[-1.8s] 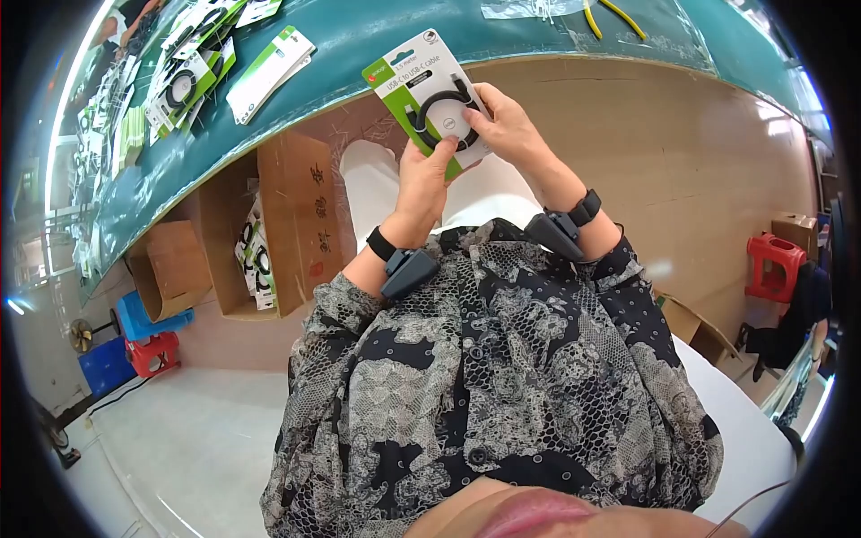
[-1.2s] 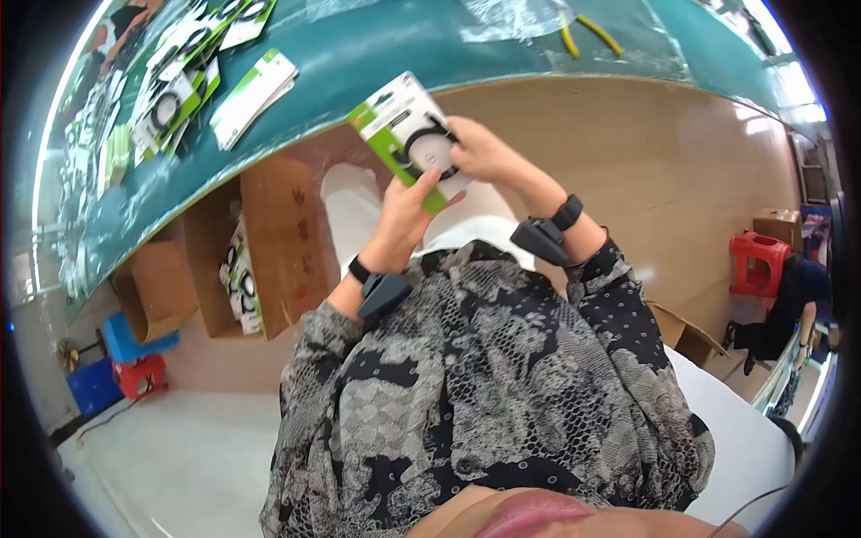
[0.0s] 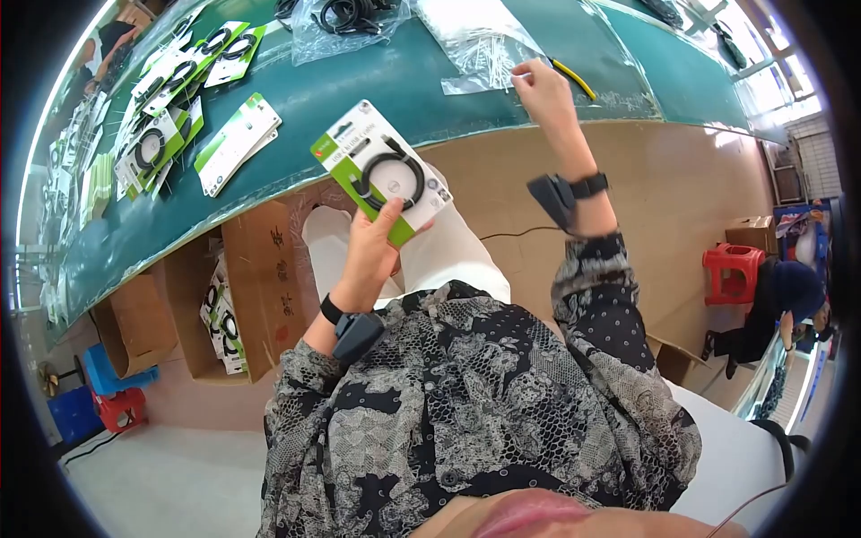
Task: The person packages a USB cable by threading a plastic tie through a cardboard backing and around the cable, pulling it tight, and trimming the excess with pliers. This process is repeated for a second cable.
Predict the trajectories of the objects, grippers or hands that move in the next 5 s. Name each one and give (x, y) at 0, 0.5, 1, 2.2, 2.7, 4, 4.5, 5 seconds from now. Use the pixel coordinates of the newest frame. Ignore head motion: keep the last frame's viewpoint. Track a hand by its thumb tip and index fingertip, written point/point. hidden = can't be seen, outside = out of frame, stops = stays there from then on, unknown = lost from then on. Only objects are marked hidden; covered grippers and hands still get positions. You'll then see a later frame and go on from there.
green and white card with attached black cable: (382, 172) (381, 175) (368, 178) (374, 174) (374, 171) (478, 287) (484, 292) (482, 300)
white plastic zip tie: (514, 83) (469, 170) (417, 222) (393, 223) hidden hidden hidden hidden
left hand: (396, 198)/(400, 181) (358, 194)/(384, 176) (351, 205)/(373, 216) (367, 211)/(374, 213) (381, 199)/(395, 181) (424, 258)/(426, 239) (423, 260)/(440, 252) (422, 267)/(438, 256)
right hand: (518, 76)/(520, 69) (477, 192)/(462, 180) (428, 219)/(429, 217) (408, 218)/(408, 220) (428, 194)/(430, 165) (447, 217)/(441, 210) (453, 212)/(449, 206) (461, 210)/(456, 205)

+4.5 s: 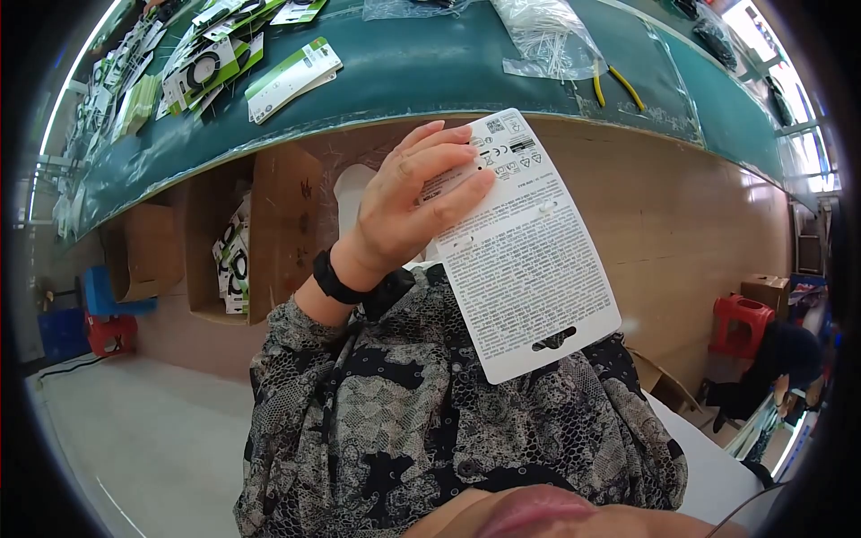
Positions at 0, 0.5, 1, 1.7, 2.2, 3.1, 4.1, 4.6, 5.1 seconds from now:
green and white card with attached black cable: (521, 246) (516, 255) (518, 258) (518, 262) (469, 175) (516, 263) stops
left hand: (470, 195)/(494, 181) (468, 203)/(491, 186) (475, 209)/(492, 187) (475, 211)/(490, 191) (449, 185)/(447, 148) (479, 221)/(499, 208) (498, 235)/(505, 215) (497, 227)/(503, 210) (494, 223)/(488, 214)
right hand: (502, 168)/(498, 163) (509, 170)/(504, 165) (515, 173)/(511, 171) (524, 177)/(518, 177) unknown

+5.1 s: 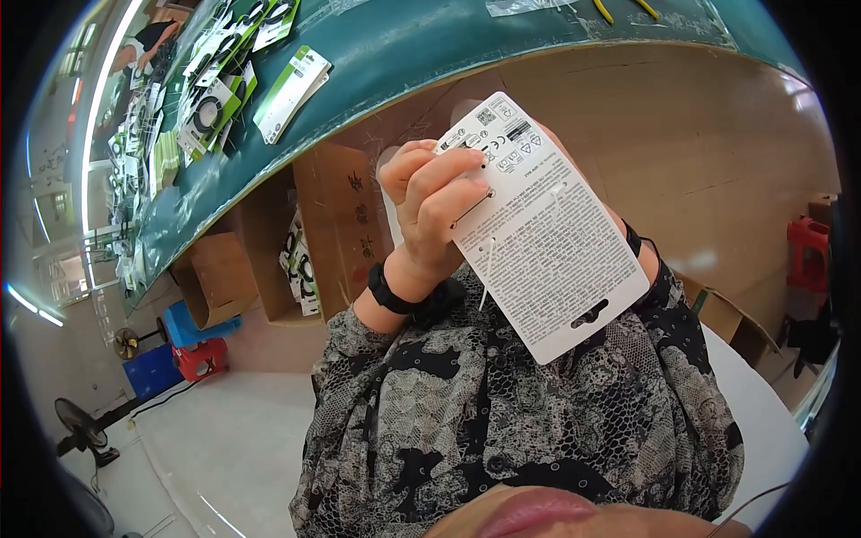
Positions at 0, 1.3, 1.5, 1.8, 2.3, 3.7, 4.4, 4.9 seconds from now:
green and white card with attached black cable: (530, 226) (406, 101) (402, 101) (404, 97) (417, 97) (441, 125) (443, 126) (420, 99)
white plastic zip tie: hidden (467, 126) (454, 131) (449, 133) (447, 138) (489, 167) (467, 147) (458, 137)
left hand: (501, 188)/(478, 182) (454, 135)/(430, 110) (451, 135)/(423, 111) (453, 138)/(417, 116) (454, 143)/(414, 118) (453, 178)/(440, 137) (443, 150)/(454, 136) (436, 136)/(431, 114)
right hand: (512, 150)/(489, 124) (489, 131)/(483, 129) (482, 133)/(473, 128) (472, 135)/(464, 131) (469, 141)/(461, 137) (491, 134)/(483, 115) (492, 161)/(487, 153) (472, 127)/(460, 109)

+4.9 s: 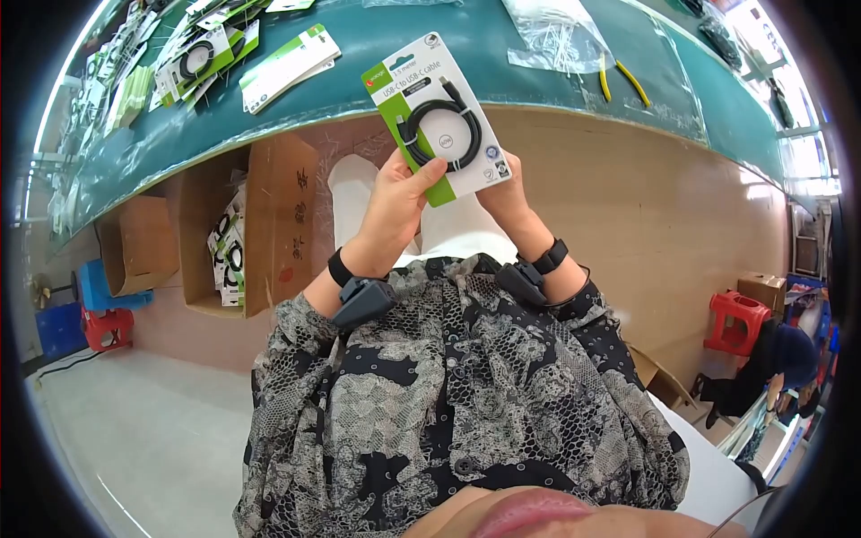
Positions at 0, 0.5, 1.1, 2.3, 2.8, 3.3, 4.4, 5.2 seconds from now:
green and white card with attached black cable: (436, 118) (388, 61) outside (232, 1) stops
white plastic zip tie: (455, 164) (390, 76) hidden hidden hidden hidden hidden hidden
coiled black USB cable: hidden hidden hidden hidden outside outside (432, 121) (433, 143)
left hand: (441, 158)/(439, 135) (371, 68)/(373, 65) (363, 25)/(346, 16) (224, 29)/(224, 2) outside outside (388, 105)/(418, 104) (420, 119)/(417, 134)
right hand: (466, 159)/(462, 139) (494, 69)/(487, 60) outside (511, 65)/(508, 54) (509, 68)/(506, 61) (509, 66)/(505, 60) (476, 109)/(448, 108) (452, 130)/(443, 121)

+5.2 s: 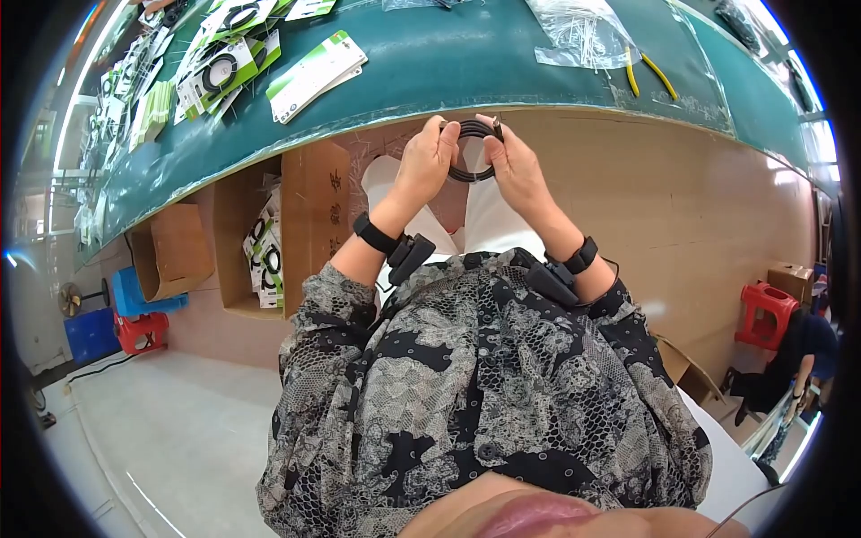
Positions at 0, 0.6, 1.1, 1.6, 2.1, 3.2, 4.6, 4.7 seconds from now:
coiled black USB cable: (470, 149) (459, 142) (476, 132) (462, 113) (456, 102) (444, 149) (450, 128) (454, 121)
green and white cardboard backing card: (315, 75) (315, 75) (314, 71) (423, 114) (428, 119) (442, 151) (451, 141) (453, 131)
left hand: (454, 125)/(452, 139) (438, 109)/(448, 131) (344, 64)/(323, 46) (404, 154)/(392, 116) (434, 153)/(454, 146) (435, 166)/(444, 157) (448, 153)/(450, 142) (449, 146)/(450, 134)
right hand: (488, 135)/(477, 125) (478, 127)/(462, 110) (501, 117)/(490, 107) (484, 105)/(468, 104) (480, 96)/(472, 95) (483, 159)/(469, 151) (489, 163)/(476, 150) (496, 154)/(486, 142)

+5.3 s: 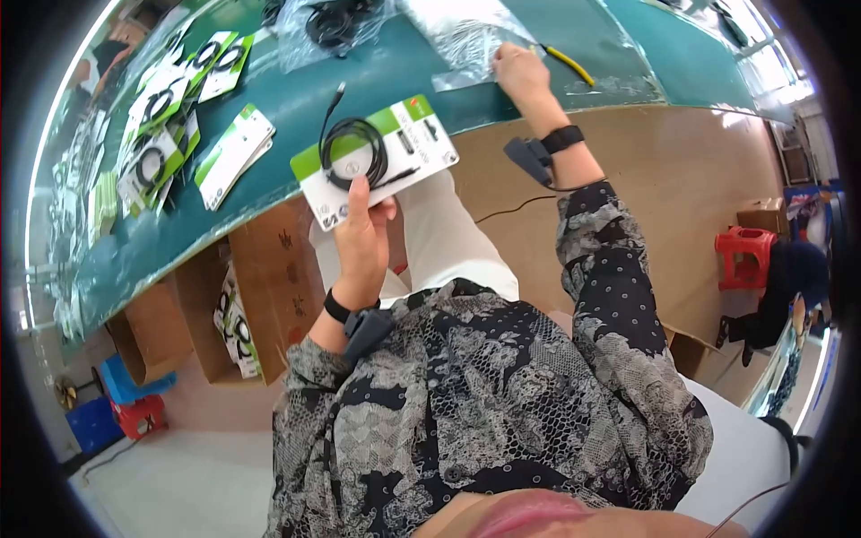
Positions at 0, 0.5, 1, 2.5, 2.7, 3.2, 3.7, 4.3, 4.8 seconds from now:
coiled black USB cable: (354, 153) (336, 133) (347, 146) (382, 160) (389, 160) (518, 223) (534, 224) (542, 263) (421, 164)
green and white cardboard backing card: (374, 159) (371, 132) (377, 143) (381, 164) (375, 168) (444, 235) (452, 223) (456, 246) (390, 162)
white plastic zip tie: hidden (413, 172) (402, 183) hidden hidden hidden hidden hidden (408, 202)
left hand: (358, 178)/(363, 170) (334, 153)/(343, 159) (339, 165)/(353, 172) (372, 190)/(368, 169) (378, 196)/(363, 176) (409, 251)/(401, 237) (410, 244)/(410, 230) (407, 255)/(414, 248) (385, 207)/(374, 189)
right hand: (494, 60)/(501, 60) (440, 181)/(441, 178) (414, 186)/(416, 184) (406, 200)/(403, 199) (409, 204)/(405, 204) (415, 222)/(406, 202) (420, 214)/(403, 188) (420, 281)/(396, 247) (434, 220)/(430, 198)

